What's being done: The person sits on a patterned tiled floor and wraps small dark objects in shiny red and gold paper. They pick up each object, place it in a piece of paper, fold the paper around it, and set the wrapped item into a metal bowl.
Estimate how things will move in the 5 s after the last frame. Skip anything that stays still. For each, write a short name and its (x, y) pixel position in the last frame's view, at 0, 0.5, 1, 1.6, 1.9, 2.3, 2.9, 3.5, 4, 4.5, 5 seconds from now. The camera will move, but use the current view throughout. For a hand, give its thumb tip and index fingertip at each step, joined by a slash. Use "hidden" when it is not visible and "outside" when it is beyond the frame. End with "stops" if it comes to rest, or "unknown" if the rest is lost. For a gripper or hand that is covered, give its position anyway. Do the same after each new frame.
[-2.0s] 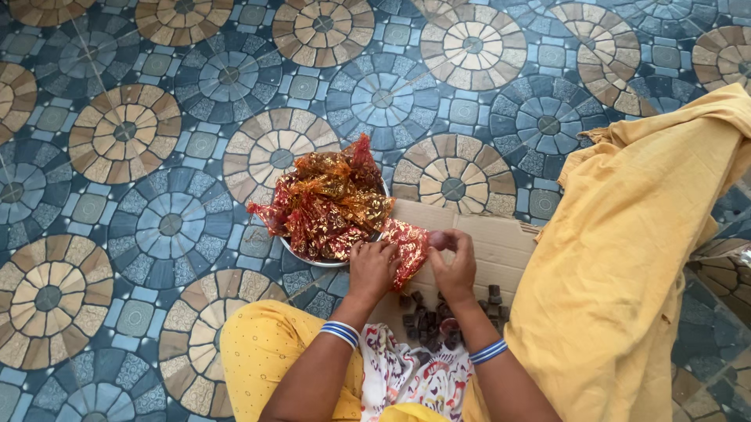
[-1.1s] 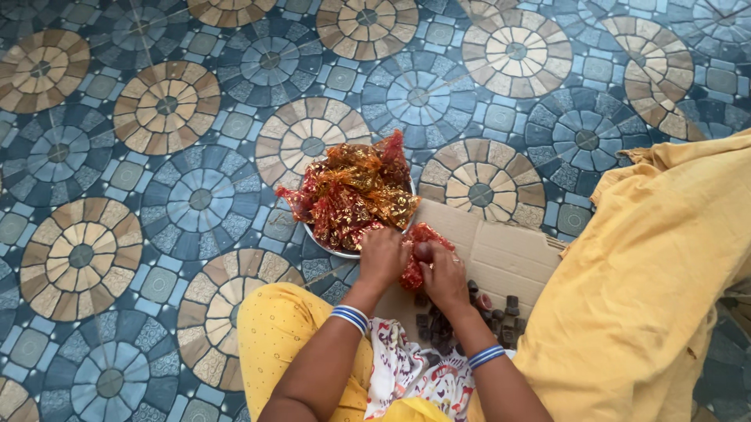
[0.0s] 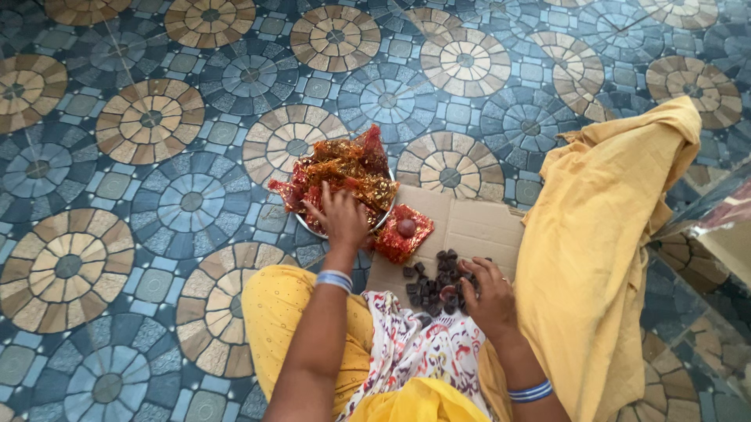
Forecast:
red and gold wrapper: hidden (418, 291) (419, 311) (416, 308) (418, 308) (417, 307) (417, 310) (417, 313) (419, 307) (430, 306) (426, 305)
left hand: (362, 205)/(352, 193) (415, 313)/(424, 299) (410, 314)/(409, 312) (411, 309)/(408, 307) (407, 311)/(405, 310) (402, 306)/(400, 304) (406, 307)/(402, 304) (408, 309)/(406, 306) (411, 311)/(415, 308) (421, 330)/(415, 316) (418, 326)/(419, 296)
right hand: (464, 281)/(467, 264) (425, 290)/(418, 289) (436, 301)/(435, 299) (421, 311)/(421, 300) (430, 306)/(430, 294) (436, 300)/(437, 291) (437, 315)/(428, 306) (428, 309)/(428, 302) (429, 306)/(432, 296) (448, 299)/(450, 295) (437, 304)/(431, 294)

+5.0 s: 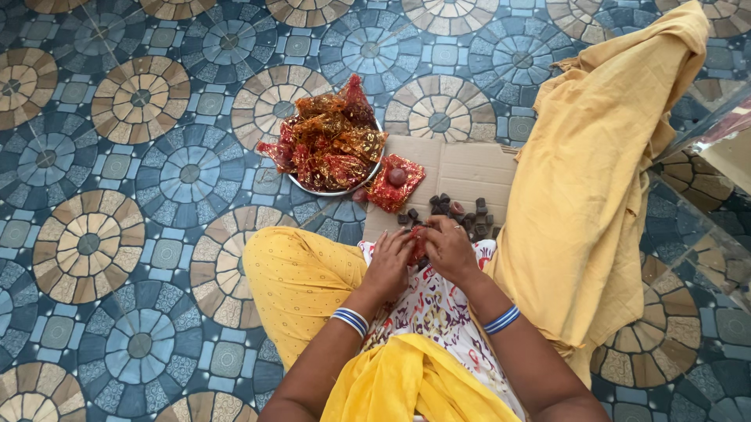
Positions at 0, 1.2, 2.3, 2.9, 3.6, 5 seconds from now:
red and gold wrapper: (418, 244) (414, 249) (435, 210) (462, 208) (453, 201) (399, 179)
left hand: (414, 266)/(412, 237) (390, 229)/(392, 227) (429, 211)/(419, 191) (443, 215)/(442, 208) (439, 188)/(437, 186) (388, 192)/(376, 164)
right hand: (426, 240)/(421, 232) (417, 269)/(416, 229) (496, 187)/(498, 184) (467, 198)/(464, 196) (464, 212)/(459, 198) (418, 187)/(419, 181)

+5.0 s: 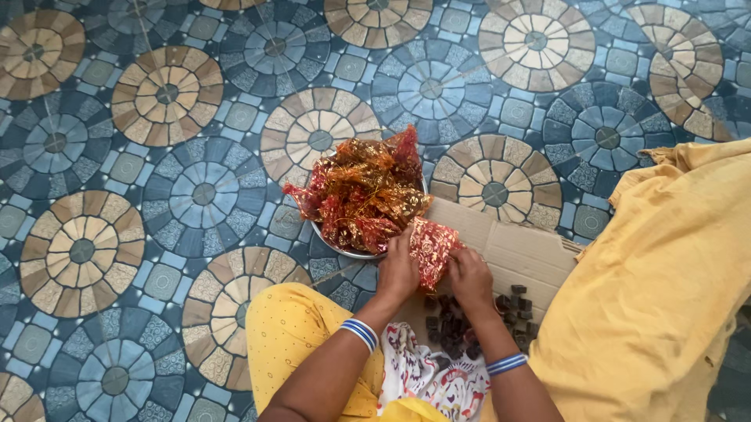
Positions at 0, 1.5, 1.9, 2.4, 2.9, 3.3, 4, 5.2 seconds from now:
red and gold wrapper: hidden (372, 228) (370, 232) (393, 226) (450, 338) (445, 331) (451, 337) (459, 289)
left hand: (415, 263)/(407, 225) (423, 283)/(419, 240) (378, 234)/(363, 227) (406, 251)/(399, 233) (443, 358)/(455, 356) (438, 349)/(442, 346) (439, 360)/(457, 349) (437, 354)/(455, 345)
right hand: (451, 261)/(452, 253) (428, 272)/(428, 255) (439, 270)/(435, 251) (462, 292)/(465, 280) (469, 352)/(470, 337) (471, 349)/(473, 344) (472, 351)/(472, 324) (489, 347)/(478, 315)

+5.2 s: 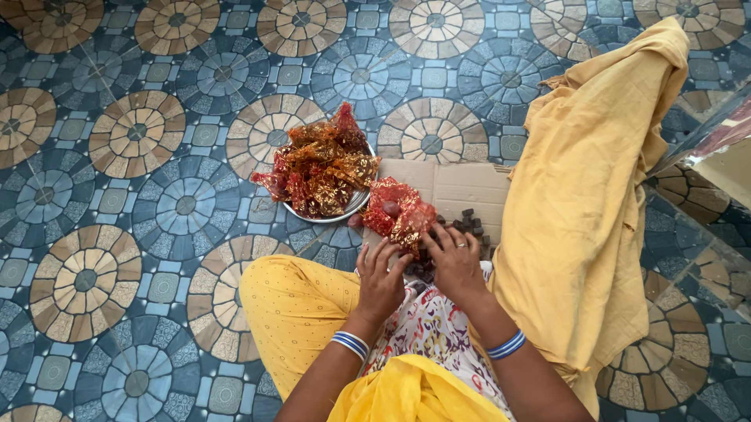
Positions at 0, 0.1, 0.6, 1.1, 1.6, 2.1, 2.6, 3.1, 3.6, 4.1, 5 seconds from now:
red and gold wrapper: (412, 225) (413, 226) (410, 229) (404, 241) (408, 251) (409, 247) (433, 243) (450, 250) (459, 232) (425, 225) (386, 209)
left hand: (398, 269)/(409, 256) (396, 266)/(406, 252) (399, 266)/(404, 249) (400, 261)/(405, 246) (385, 261)/(388, 258) (374, 245)/(413, 246) (426, 243)/(422, 231) (433, 251)/(431, 246) (448, 230)/(447, 224) (398, 212)/(397, 207) (364, 197)/(364, 193)
right hand: (442, 259)/(425, 233) (440, 259)/(426, 233) (420, 230)/(426, 213) (411, 257)/(407, 251) (423, 258)/(425, 250) (433, 249)/(429, 243) (450, 240)/(456, 219) (455, 232)/(454, 231) (472, 224)/(467, 217) (455, 241)/(447, 223) (410, 221)/(407, 211)

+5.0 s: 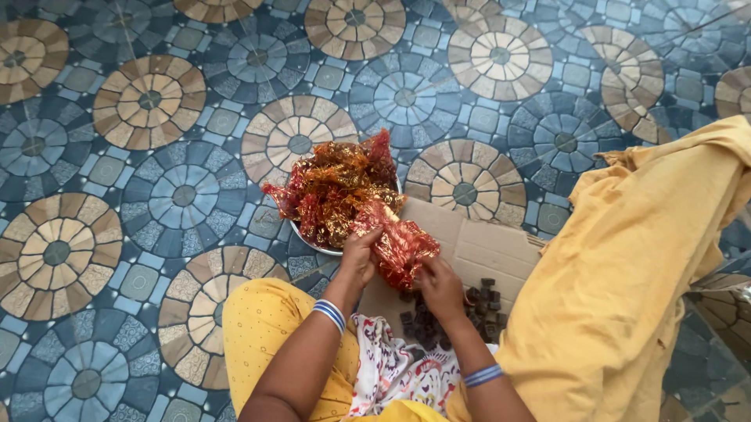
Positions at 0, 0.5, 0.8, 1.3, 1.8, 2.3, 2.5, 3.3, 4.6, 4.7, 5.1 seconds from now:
round reddish-brown ball: hidden hidden (440, 249) (402, 259) hidden hidden hidden (406, 259) stops
orange and gold wrapper: hidden hidden hidden hidden hidden hidden hidden (399, 304) (409, 326) stops
left hand: (378, 229)/(379, 223) (389, 244)/(361, 220) (394, 250)/(391, 235) (389, 250)/(394, 237) (386, 237)/(380, 220) (369, 198)/(365, 176) (360, 186)/(364, 162) (385, 312)/(399, 299) (407, 334)/(406, 315) (408, 336)/(407, 319) (409, 340)/(411, 328)
right hand: (423, 271)/(422, 259) (415, 272)/(412, 247) (430, 255)/(441, 240) (407, 271)/(407, 257) (414, 278)/(405, 252) (410, 270)/(407, 243) (409, 269)/(407, 243) (428, 318)/(425, 308) (416, 345)/(417, 339) (417, 336)/(417, 331) (415, 356)/(417, 328)

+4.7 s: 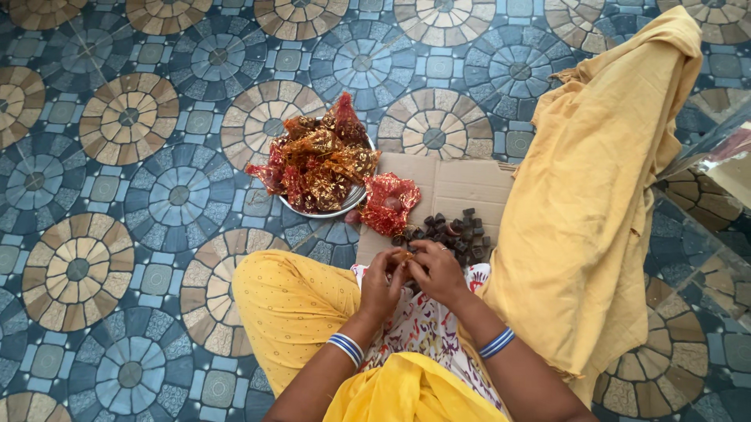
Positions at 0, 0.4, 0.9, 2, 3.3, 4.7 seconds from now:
orange and gold wrapper: (401, 257) (407, 262) (409, 269) (435, 241) (456, 239) (374, 196)
left hand: (403, 266)/(399, 250) (405, 270)/(405, 260) (385, 245)/(407, 261) (440, 254)/(436, 228) (438, 229)/(439, 223) (377, 212)/(362, 198)
right hand: (411, 264)/(411, 261) (415, 285)/(412, 260) (408, 285)/(406, 253) (447, 237)/(446, 228) (473, 236)/(469, 229) (414, 208)/(413, 202)

